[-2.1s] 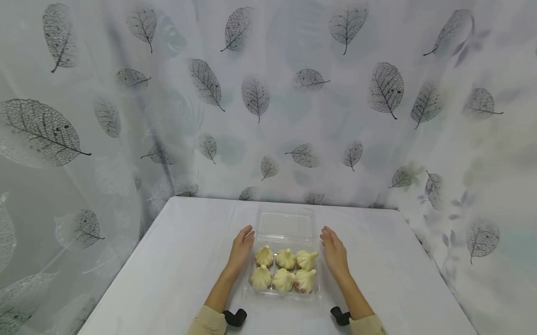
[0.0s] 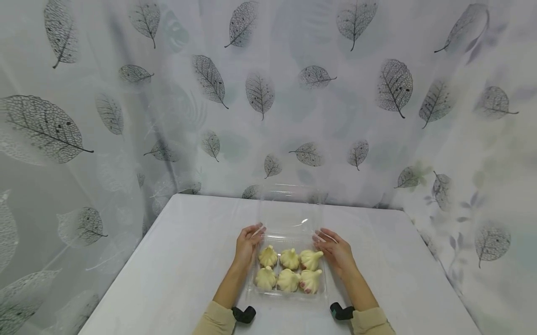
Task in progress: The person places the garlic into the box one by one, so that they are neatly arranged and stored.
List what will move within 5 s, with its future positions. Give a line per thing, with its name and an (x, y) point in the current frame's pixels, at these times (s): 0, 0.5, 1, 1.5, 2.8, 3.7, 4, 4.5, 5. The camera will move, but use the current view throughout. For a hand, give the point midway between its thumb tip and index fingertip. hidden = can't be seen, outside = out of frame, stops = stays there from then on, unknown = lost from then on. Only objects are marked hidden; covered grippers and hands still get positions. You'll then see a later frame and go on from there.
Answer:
clear plastic clamshell box: (289, 254) (290, 256) (289, 259) (289, 262) (290, 267) stops
left hand: (260, 231) (261, 233) (262, 234) (259, 232) (254, 247) (254, 266) (253, 275) (254, 286) (255, 288)
right hand: (323, 236) (323, 240) (324, 237) (325, 238) (333, 252) (334, 271) (333, 279) (332, 292) (330, 299)

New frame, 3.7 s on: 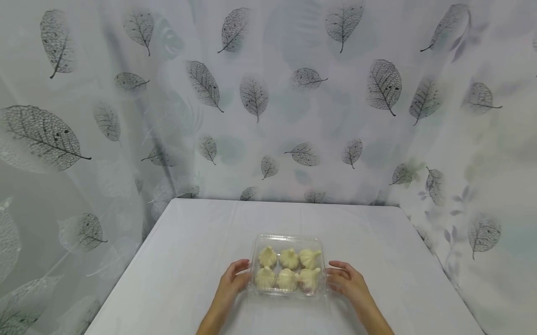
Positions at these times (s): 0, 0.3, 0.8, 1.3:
left hand: (252, 266) (252, 275) (253, 286) (253, 287)
right hand: (331, 269) (330, 276) (329, 289) (328, 295)

